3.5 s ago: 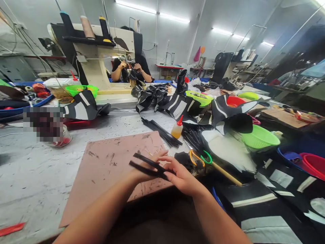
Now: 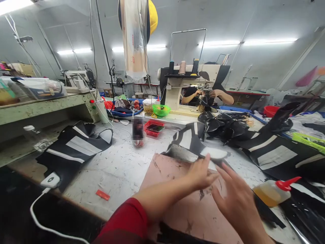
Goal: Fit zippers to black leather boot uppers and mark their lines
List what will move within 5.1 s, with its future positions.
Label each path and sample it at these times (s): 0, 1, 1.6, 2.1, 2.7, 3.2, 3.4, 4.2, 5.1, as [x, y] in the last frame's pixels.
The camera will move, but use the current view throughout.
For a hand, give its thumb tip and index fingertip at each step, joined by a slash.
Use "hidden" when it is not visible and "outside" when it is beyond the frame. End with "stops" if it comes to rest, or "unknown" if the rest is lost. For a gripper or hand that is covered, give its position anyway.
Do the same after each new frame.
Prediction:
black zipper: [185, 238] [185, 238] [185, 238] [185, 238] [185, 238] [185, 238] [185, 238] [185, 238] [203, 237]
black leather boot upper: [196, 144] hidden outside outside outside outside outside outside outside
left hand: [216, 175]/[210, 154] outside unknown
right hand: [217, 188]/[216, 170] outside outside outside outside outside outside [190, 241]/outside [206, 243]/outside

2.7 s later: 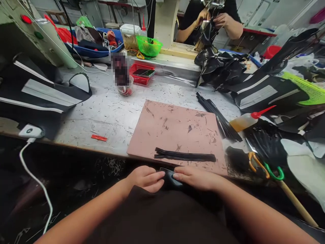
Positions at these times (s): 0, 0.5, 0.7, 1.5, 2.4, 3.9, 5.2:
black zipper: [185, 156] [185, 156] [185, 156] [185, 156] [183, 152] [185, 152] [180, 147]
black leather boot upper: [175, 183] [176, 170] [175, 170] [176, 168] [181, 168] [192, 173] [189, 172]
left hand: [156, 181]/[163, 182] [158, 164]/[160, 167] [158, 163]/[159, 166] [158, 163]/[160, 164] [171, 179]/[168, 156] [187, 184]/[192, 162] [214, 173]/[206, 157]
right hand: [173, 174]/[179, 182] [172, 159]/[174, 161] [172, 159]/[174, 160] [174, 155]/[178, 159] [185, 155]/[189, 158] [200, 155]/[205, 153] [211, 155]/[210, 152]

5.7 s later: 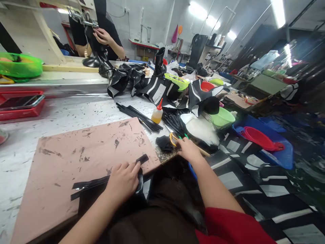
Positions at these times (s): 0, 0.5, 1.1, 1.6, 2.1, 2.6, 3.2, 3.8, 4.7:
black zipper: [107, 180] [107, 180] [106, 181] [107, 182] [108, 182] [105, 181] [99, 183] [99, 189] [90, 200]
black leather boot upper: [124, 200] [125, 198] [120, 201] [123, 208] [121, 209] [119, 203] [124, 194] [126, 202] [118, 217]
scissors with orange and green handles: [175, 137] [175, 134] [187, 149] [156, 187] [150, 186] [174, 153] [183, 147] [179, 143] [179, 143]
left hand: [135, 173]/[139, 164] [133, 172]/[138, 162] [132, 176]/[139, 165] [133, 180]/[139, 168] [133, 181]/[138, 169] [132, 177]/[139, 166] [134, 171]/[132, 165] [134, 174]/[136, 172] [127, 181]/[130, 180]
right hand: [178, 148]/[176, 144] [170, 140]/[171, 138] [187, 156]/[185, 142] [147, 191]/[148, 187] [141, 187]/[144, 191] [168, 156]/[170, 147] [182, 149]/[184, 142] [136, 169]/[133, 170] [138, 166]/[139, 170]

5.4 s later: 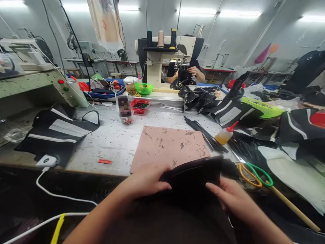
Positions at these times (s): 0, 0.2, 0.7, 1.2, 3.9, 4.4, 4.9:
black zipper: [190, 165] [191, 143] [181, 152] [175, 156] hidden hidden hidden
black leather boot upper: [188, 186] [191, 165] [177, 107] [175, 148] [177, 160] stops
left hand: [170, 186]/[174, 173] [160, 162]/[162, 160] [152, 124]/[154, 124] [163, 164]/[162, 164] [162, 181]/[163, 175] [165, 183]/[164, 175] [168, 182]/[169, 171]

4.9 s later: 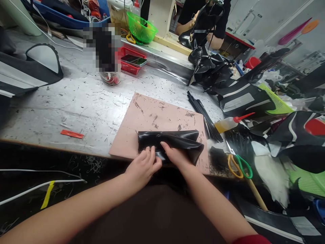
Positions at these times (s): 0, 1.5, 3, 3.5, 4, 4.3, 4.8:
black zipper: hidden [148, 150] [146, 147] [152, 145] [156, 146] stops
black leather boot upper: [169, 144] [169, 140] [169, 140] [170, 139] [169, 140] [169, 139] [169, 137]
left hand: [153, 168]/[157, 157] [169, 169]/[171, 153] [165, 168]/[169, 157] [173, 166]/[176, 153] [174, 167]/[175, 155] [173, 164]/[174, 156] [177, 164]/[179, 154]

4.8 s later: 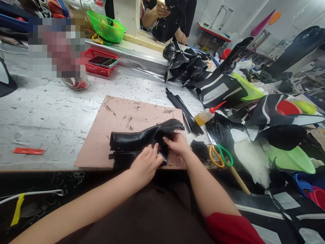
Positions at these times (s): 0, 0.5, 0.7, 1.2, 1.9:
black zipper: [133, 153] [133, 153] [134, 152] [133, 151] [147, 150]
black leather boot upper: [145, 141] [144, 141] [144, 141] [144, 139] [148, 152]
left hand: [155, 167]/[157, 156] [159, 169]/[160, 154] [161, 167]/[161, 153] [158, 169]/[160, 155] [128, 151]/[127, 145]
right hand: [163, 137]/[160, 132] [165, 138]/[163, 132] [167, 140]/[163, 131] [167, 140]/[168, 132] [172, 140]/[172, 131]

